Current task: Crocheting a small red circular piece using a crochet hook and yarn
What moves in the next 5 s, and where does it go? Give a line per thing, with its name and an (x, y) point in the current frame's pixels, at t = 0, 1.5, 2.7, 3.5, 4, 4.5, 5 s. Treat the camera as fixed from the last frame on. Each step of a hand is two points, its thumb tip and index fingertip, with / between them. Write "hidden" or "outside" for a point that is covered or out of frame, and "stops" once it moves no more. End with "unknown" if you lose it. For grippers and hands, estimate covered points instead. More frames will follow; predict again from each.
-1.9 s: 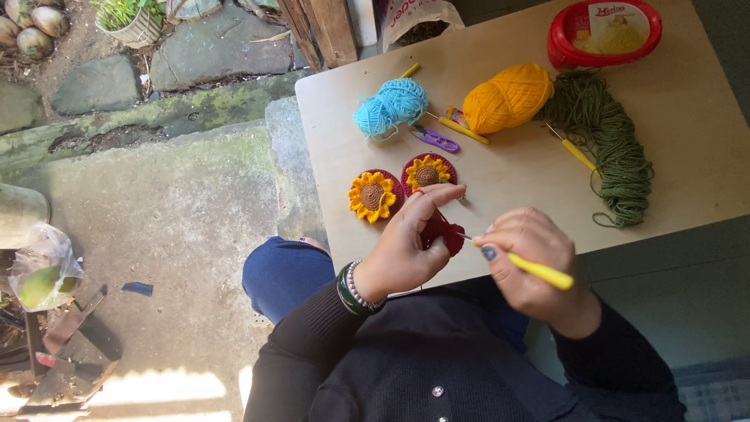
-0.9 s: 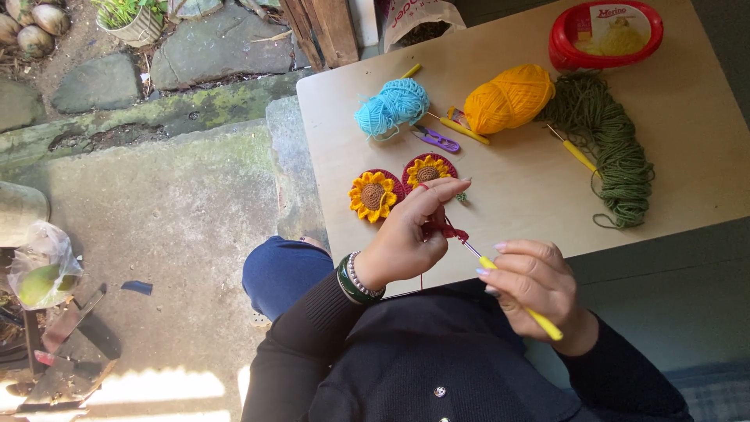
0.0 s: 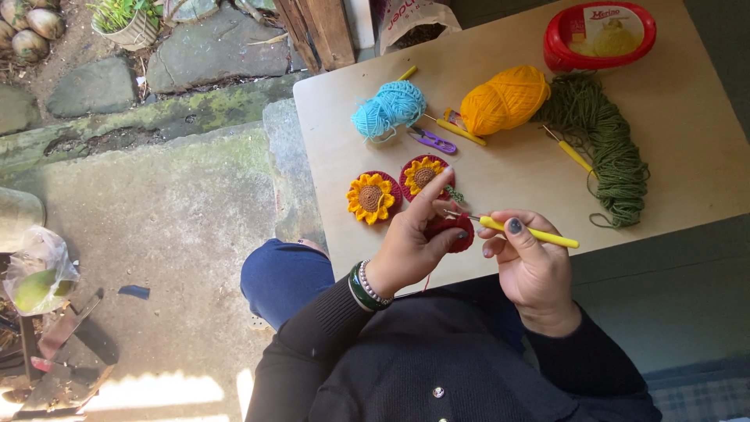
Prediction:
yellow-handled crochet hook: (516, 230) (507, 231) (540, 261) (510, 229) (533, 226) (519, 221) (502, 221)
small red crocheted circle: (451, 232) (453, 222) (444, 244) (454, 228) (471, 220) (455, 216) (444, 215)
left hand: (459, 232)/(449, 169) (459, 217)/(459, 183) (445, 248)/(471, 207) (455, 231)/(459, 179) (500, 239)/(506, 167) (472, 220)/(477, 170) (454, 212)/(444, 167)
right hand: (512, 224)/(498, 215) (498, 219)/(489, 208) (521, 270)/(517, 259) (514, 224)/(503, 218) (540, 224)/(528, 212) (521, 219)/(510, 209) (498, 214)/(491, 206)

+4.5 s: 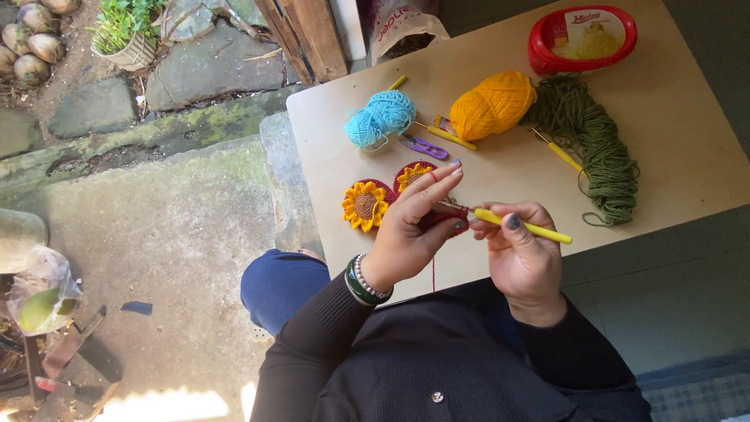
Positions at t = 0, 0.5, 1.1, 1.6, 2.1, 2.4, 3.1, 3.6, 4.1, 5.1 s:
yellow-handled crochet hook: (509, 222) (492, 222) (507, 235) (522, 254) (496, 234) (492, 225) (504, 219) (504, 221) (505, 233) (497, 249)
small red crocheted circle: (444, 218) (434, 218) (432, 231) (425, 248) (440, 232) (441, 235) (455, 225) (452, 222) (447, 235) (431, 237)
left hand: (462, 221)/(463, 172) (445, 215)/(431, 171) (440, 226)/(414, 168) (433, 244)/(428, 181) (451, 230)/(430, 179) (428, 218)/(417, 169) (404, 221)/(400, 188) (425, 216)/(427, 217) (440, 232)/(443, 226) (426, 232)/(431, 227)
right hand: (510, 219)/(500, 210) (488, 215)/(481, 208) (497, 240)/(489, 230) (509, 264)/(503, 257) (497, 233)/(485, 223) (495, 221)/(483, 214) (508, 218)/(502, 206) (507, 219)/(499, 203) (505, 228)/(497, 220) (486, 248)/(487, 241)

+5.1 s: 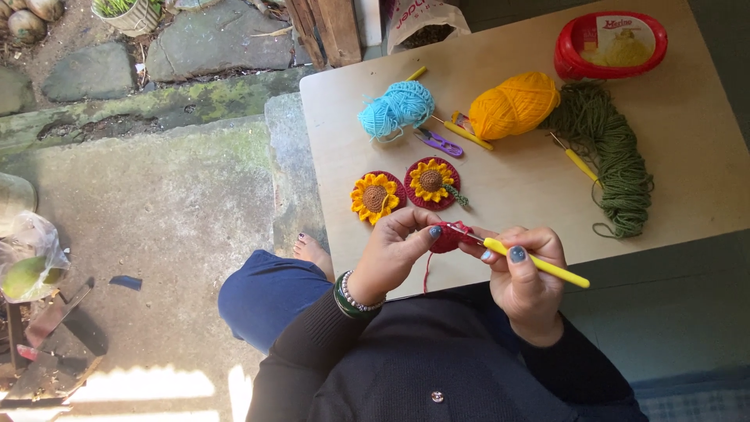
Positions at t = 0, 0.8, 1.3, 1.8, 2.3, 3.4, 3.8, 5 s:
yellow-handled crochet hook: (519, 256) (516, 255) (520, 257) (517, 261) (504, 269) (488, 274) (492, 272) (526, 254)
small red crocheted circle: (449, 237) (447, 234) (447, 233) (449, 234) (445, 233) (442, 238) (445, 239) (471, 262)
left hand: (443, 231)/(448, 226) (442, 230)/(444, 219) (439, 227)/(439, 215) (443, 231)/(443, 220) (442, 231)/(443, 223) (434, 229)/(433, 222) (432, 224)/(435, 225) (455, 263)/(473, 224)
right hand: (508, 253)/(509, 246) (515, 252)/(513, 246) (513, 253)/(515, 250) (508, 257)/(511, 255) (493, 263)/(493, 258) (480, 271)/(481, 258) (479, 270)/(483, 256) (526, 252)/(513, 251)

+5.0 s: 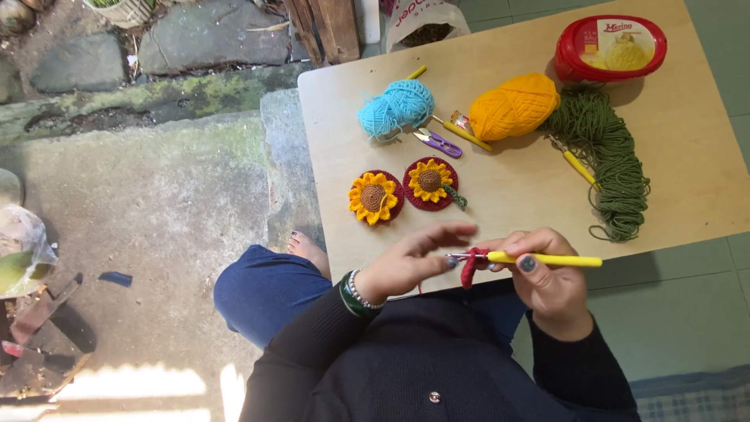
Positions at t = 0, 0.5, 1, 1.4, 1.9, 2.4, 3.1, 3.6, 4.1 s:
yellow-handled crochet hook: (527, 258) (532, 249) (526, 242) (534, 243) (549, 235) (538, 227) (529, 229) (549, 222) (563, 225)
small red crocheted circle: (472, 265) (475, 254) (479, 260) (489, 269) (501, 261) (493, 257) (481, 253) (497, 240) (503, 239)
left hand: (456, 266)/(474, 226) (451, 236)/(459, 233) (443, 225)/(460, 215) (430, 225)/(458, 234) (463, 233)/(473, 203) (434, 200)/(472, 190) (433, 201)/(469, 187) (491, 174)/(480, 195) (472, 161)/(506, 176)
right hand: (528, 256)/(514, 254) (524, 246)/(513, 239) (518, 236)/(505, 232) (529, 239)/(515, 236) (534, 231)/(523, 230) (518, 224)/(507, 224) (519, 225)/(507, 219) (541, 215)/(531, 209) (556, 217)/(545, 208)

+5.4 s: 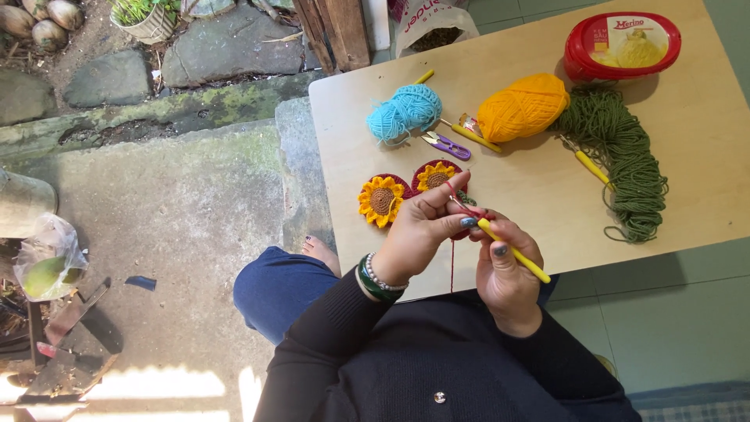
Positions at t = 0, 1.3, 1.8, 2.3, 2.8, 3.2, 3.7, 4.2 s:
yellow-handled crochet hook: (500, 239) (520, 282) (533, 255) (524, 249) (533, 271) (532, 280) (531, 289) (535, 281)
small red crocheted circle: (465, 223) (456, 243) (454, 264) (446, 252) (443, 270) (437, 275) stops
left hand: (469, 219)/(463, 172) (459, 240)/(465, 186) (464, 249)/(484, 222) (461, 241)/(468, 202) (463, 265)/(475, 205) (459, 273)/(477, 211) (449, 280)/(479, 224) (448, 286)/(485, 239)
right hand: (498, 240)/(493, 223) (498, 282)/(492, 275) (531, 256)/(510, 251) (522, 253)/(510, 243) (522, 282)/(509, 276) (523, 291)/(507, 288) (526, 296)/(503, 296) (531, 292)/(510, 292)

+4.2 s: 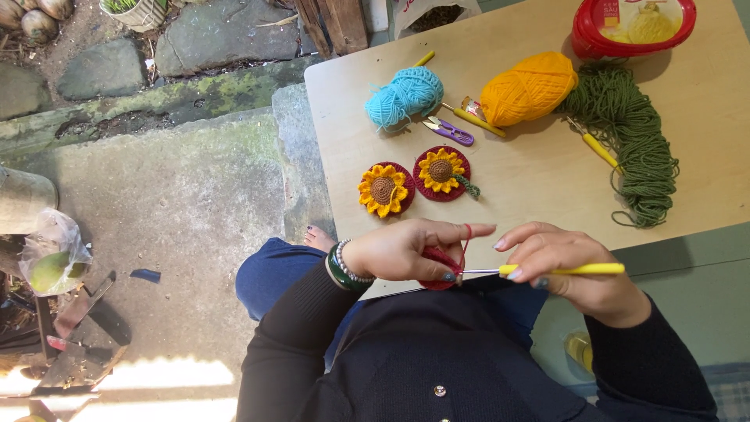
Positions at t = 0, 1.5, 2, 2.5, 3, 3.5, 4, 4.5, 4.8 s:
yellow-handled crochet hook: (541, 271) (517, 223) (501, 227) (495, 230) (495, 227) (470, 216) stops
small red crocheted circle: (439, 270) (462, 229) (454, 235) (451, 243) (449, 242) (443, 241) stops
left hand: (451, 277)/(489, 227) (452, 232)/(432, 166) (462, 235)/(422, 160) (458, 239)/(408, 159) (456, 237)/(417, 166) (418, 233)/(413, 223) (438, 259)/(438, 249) (437, 252)/(433, 225) (448, 278)/(444, 238)
right hand: (538, 283)/(516, 283) (525, 217)/(510, 210) (507, 225)/(492, 215) (502, 225)/(486, 219) (499, 222)/(487, 214) (498, 221)/(501, 216) (460, 262)/(454, 241) (449, 270)/(456, 228) (432, 282)/(442, 237)

